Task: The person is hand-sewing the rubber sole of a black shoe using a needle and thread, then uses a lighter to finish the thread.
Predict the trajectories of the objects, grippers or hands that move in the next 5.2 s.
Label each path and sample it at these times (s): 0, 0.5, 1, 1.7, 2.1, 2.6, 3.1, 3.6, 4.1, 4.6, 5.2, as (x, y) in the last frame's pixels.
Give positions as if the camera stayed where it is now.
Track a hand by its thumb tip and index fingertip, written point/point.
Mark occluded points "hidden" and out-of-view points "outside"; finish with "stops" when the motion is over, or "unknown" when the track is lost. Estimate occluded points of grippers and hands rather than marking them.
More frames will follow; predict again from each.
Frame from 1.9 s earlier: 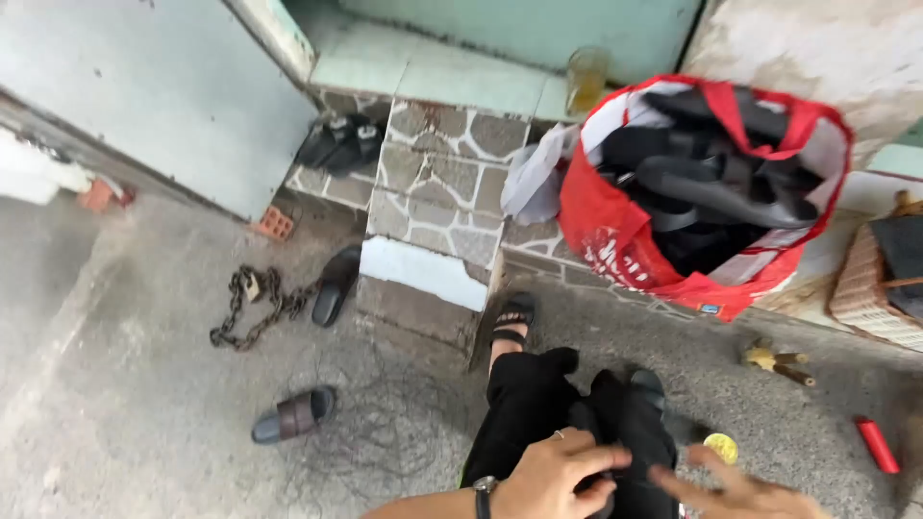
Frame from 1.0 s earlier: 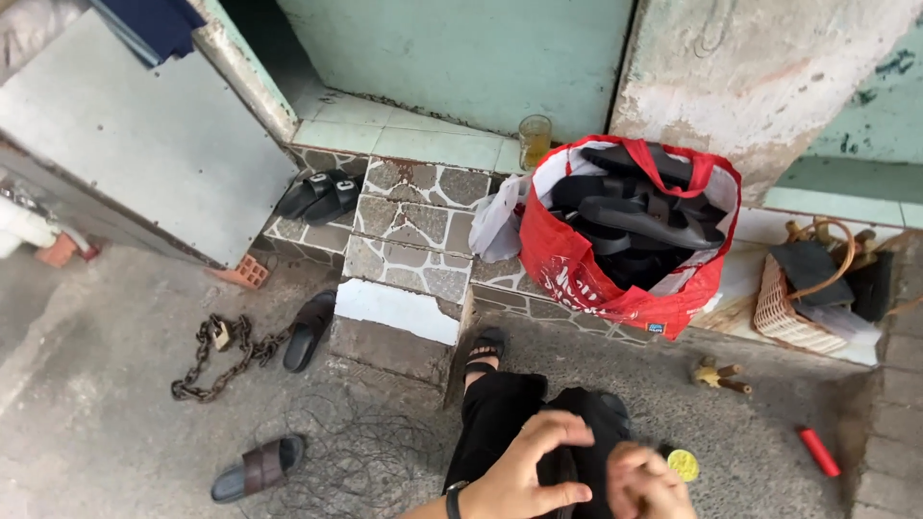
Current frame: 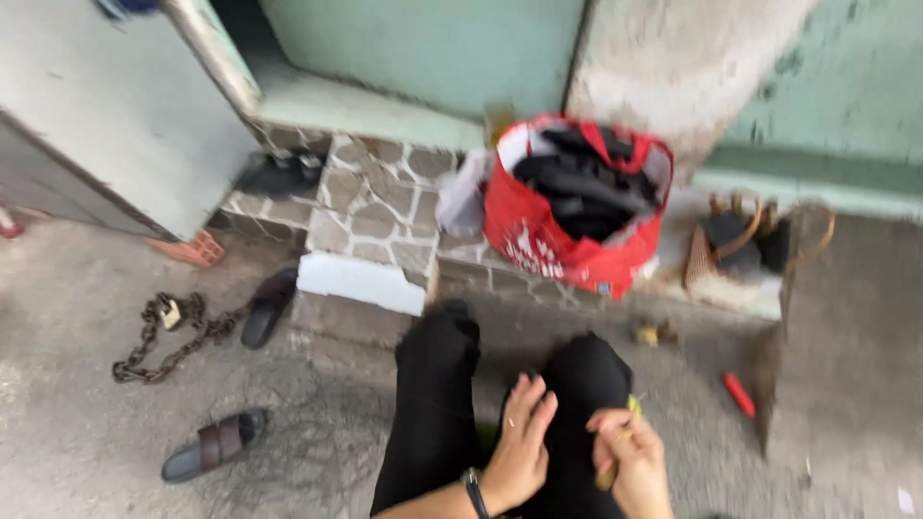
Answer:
black slide sandal with buckle strap: (519, 411) (515, 383) (516, 388) (509, 375) (508, 377) (511, 376) (509, 370) (508, 370) (509, 369) (508, 366) (507, 329)
wooden-handled sewing awl: (609, 464) (552, 410) (561, 428) (537, 393) (531, 393) (536, 401) (530, 405) (539, 406) hidden hidden (564, 421)
strand of black thread: hidden hidden (516, 421) (482, 345) (464, 358) (443, 373) (470, 383) (498, 395) (528, 407) (523, 385) hidden
left hand: (532, 442)/(554, 398) (511, 419)/(507, 369) (500, 414)/(485, 421) (471, 302)/(457, 312) (506, 408)/(502, 374) (512, 406)/(508, 380) (510, 403)/(505, 380) (503, 409)/(511, 402) (512, 407)/(526, 379) (506, 401)/(504, 405) (516, 330)/(521, 359)
right hand: (607, 420)/(595, 429) (532, 424)/(534, 383) (541, 426)/(530, 417) (540, 399)/(529, 384) (547, 393)/(517, 387) (558, 394)/(532, 396) (539, 407)/(523, 401) (544, 413)/(536, 399) (608, 404)/(554, 396) (575, 380)/(561, 371) (543, 424)/(536, 419)

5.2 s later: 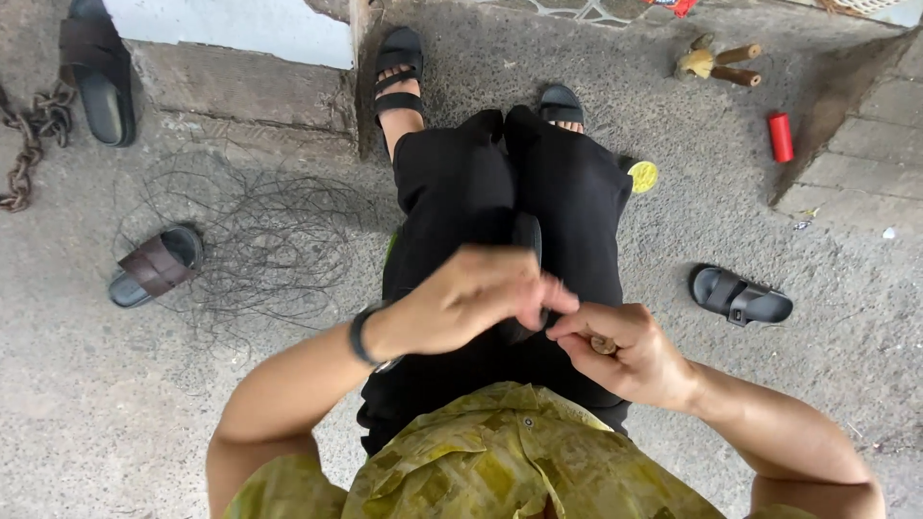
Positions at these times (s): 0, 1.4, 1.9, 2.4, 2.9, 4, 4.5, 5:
wooden-handled sewing awl: (600, 343) (560, 315) (559, 318) (561, 314) (541, 308) hidden (598, 326) (589, 350)
strand of black thread: hidden (420, 256) (419, 256) (424, 258) hidden (549, 309) (545, 319) (541, 335)
left hand: (549, 291)/(554, 330) (532, 326)/(529, 275) (529, 327)/(528, 275) (536, 323)/(535, 271) (529, 327)/(531, 271) (525, 330)/(551, 325) (540, 343)/(541, 330) (535, 330)/(529, 338)
right hand: (567, 344)/(557, 338) (594, 328)/(553, 303) (591, 328)/(552, 305) (597, 327)/(554, 299) (555, 317)/(535, 298) (589, 383)/(548, 363) (558, 324)/(556, 314) (550, 343)/(544, 342)

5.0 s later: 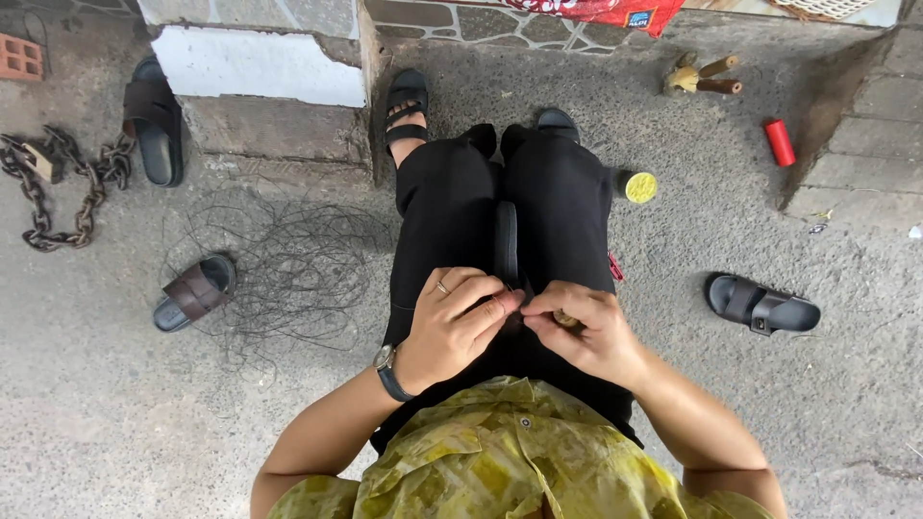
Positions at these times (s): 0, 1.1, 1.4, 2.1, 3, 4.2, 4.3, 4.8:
black slide sandal with buckle strap: (506, 257) (508, 257) (507, 264) (504, 262) (538, 249) (503, 271) stops
wooden-handled sewing awl: (567, 319) (545, 331) (561, 318) (561, 300) hidden (566, 313) (567, 313) (519, 325)
red thread snips: (616, 268) (616, 268) (616, 268) (616, 268) (599, 256) (529, 294) (530, 294) (508, 305)
strand of black thread: (521, 306) (513, 302) hidden hidden (524, 261) (505, 300) (502, 301) (483, 303)
left hand: (513, 299)/(509, 307) (513, 300)/(505, 306) (512, 311)/(489, 267) (505, 308)/(474, 292) (547, 287)/(552, 278) (509, 297)/(502, 304) (501, 296)/(496, 300) (471, 311)/(470, 313)
right hand: (531, 315)/(523, 312) (521, 306)/(526, 282) (537, 316)/(548, 277) (532, 299)/(548, 270) (603, 276)/(615, 266) (532, 297)/(533, 280) (531, 297)/(534, 281) (519, 299)/(521, 291)

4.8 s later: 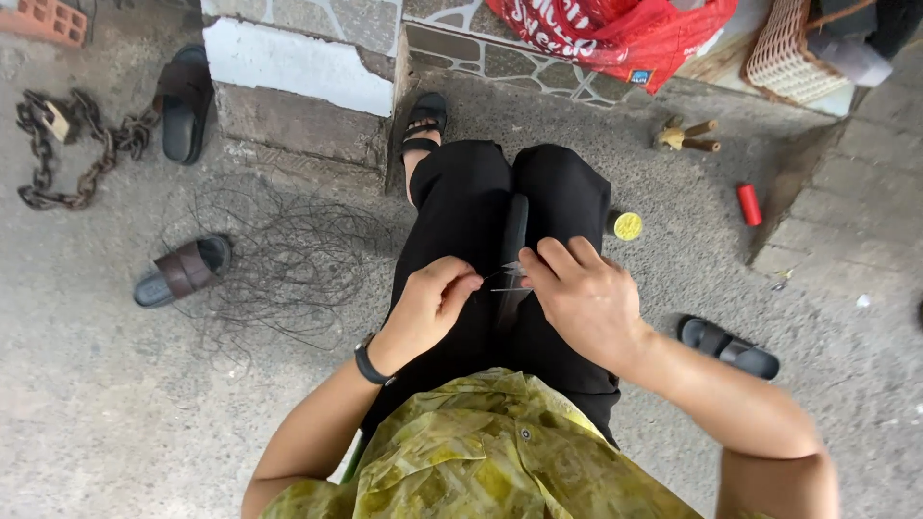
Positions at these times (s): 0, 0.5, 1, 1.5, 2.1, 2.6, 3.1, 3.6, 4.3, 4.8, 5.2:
black slide sandal with buckle strap: (512, 259) (509, 276) (506, 258) (511, 263) (604, 285) (734, 339) (741, 307) stops
dark sandal with ridged sole: hidden hidden hidden hidden hidden hidden hidden outside (787, 13) (511, 280) (523, 268)
wooden-handled sewing awl: (526, 290) (541, 297) (554, 303) (566, 309) (675, 374) hidden hidden hidden (755, 176) (537, 279) (558, 289)
red thread snips: (519, 270) (504, 205) (517, 385) (549, 295) (670, 348) (784, 337) (622, 293) (603, 283) stops
left hand: (482, 278)/(480, 283) (419, 263)/(393, 215) (444, 265)/(486, 251) (512, 367)/(486, 283) (530, 388)/(532, 315) (465, 256)/(462, 255) (509, 237)/(508, 230) (515, 224)/(521, 202) (487, 252)/(485, 215) (522, 377)/(501, 300) (526, 364)/(524, 300)
right hand: (530, 265)/(532, 259) (492, 228)/(513, 186) (497, 354)/(503, 338) (543, 301)/(533, 306) (621, 347)/(639, 345) (757, 321)/(767, 334) (616, 293)/(616, 302) (709, 77)/(707, 72) (693, 155)/(793, 86) (505, 280)/(514, 254) (528, 286)/(537, 258)

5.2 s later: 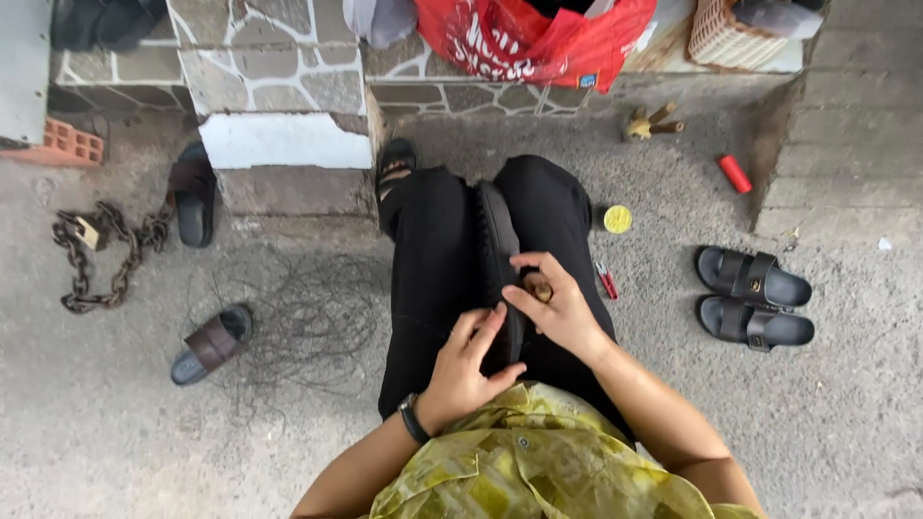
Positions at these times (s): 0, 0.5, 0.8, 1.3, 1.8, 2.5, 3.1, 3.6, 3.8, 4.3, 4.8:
dark sandal with ridged sole: (499, 274) (493, 258) (493, 256) (500, 252) (509, 246) (499, 252) (498, 258) stops
wooden-handled sewing awl: (538, 287) (539, 345) (532, 340) (525, 336) (539, 336) (512, 346) (514, 345) (516, 344) (517, 344) (524, 340) hidden
strand of black thread: hidden (418, 315) (409, 323) (420, 323) (430, 322) (417, 337) (500, 356) (416, 352) (494, 363) (485, 330) (563, 318)
left hand: (524, 365)/(506, 303) (518, 355)/(496, 295) (515, 352)/(493, 295) (523, 350)/(505, 298) (526, 348)/(510, 302) (446, 332)/(480, 294) (500, 362)/(496, 362) (511, 381)/(506, 376) (484, 383)/(478, 385) (491, 335)/(475, 319) (490, 342)/(492, 332)
right hand: (509, 291)/(513, 263) (551, 355)/(527, 334) (548, 342)/(515, 328) (531, 345)/(523, 327) (532, 347)/(535, 330) (492, 357)/(492, 328) (513, 363)/(497, 352) (499, 362)/(481, 359) (530, 347)/(513, 341) (521, 347)/(520, 327) (744, 305)/(721, 261)

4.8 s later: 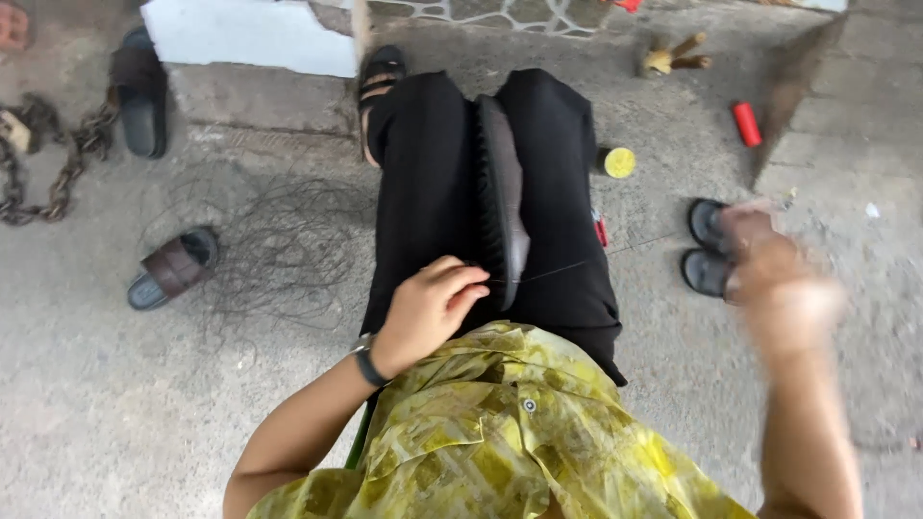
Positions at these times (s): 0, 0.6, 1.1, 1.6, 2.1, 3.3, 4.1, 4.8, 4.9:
wooden-handled sewing awl: hidden hidden (553, 298) (530, 306) (521, 304) (527, 295) hidden hidden hidden
strand of black thread: (562, 268) (573, 265) (575, 267) (576, 269) (576, 269) (479, 294) (561, 282) (406, 287) (400, 288)
left hand: (484, 290)/(487, 278) (437, 298)/(435, 300) (519, 296)/(484, 209) (507, 311)/(486, 231) (508, 315)/(486, 239) (491, 332)/(474, 328) (512, 319)/(521, 310) (522, 336)/(508, 270) (514, 324)/(497, 262)
right hand: (749, 267)/(734, 219) (868, 211)/(872, 169) (533, 307)/(522, 266) (549, 317)/(520, 296) (543, 312)/(510, 293) (529, 310)/(532, 288) (559, 335)/(539, 302) (781, 286)/(791, 278) (739, 272)/(757, 258)

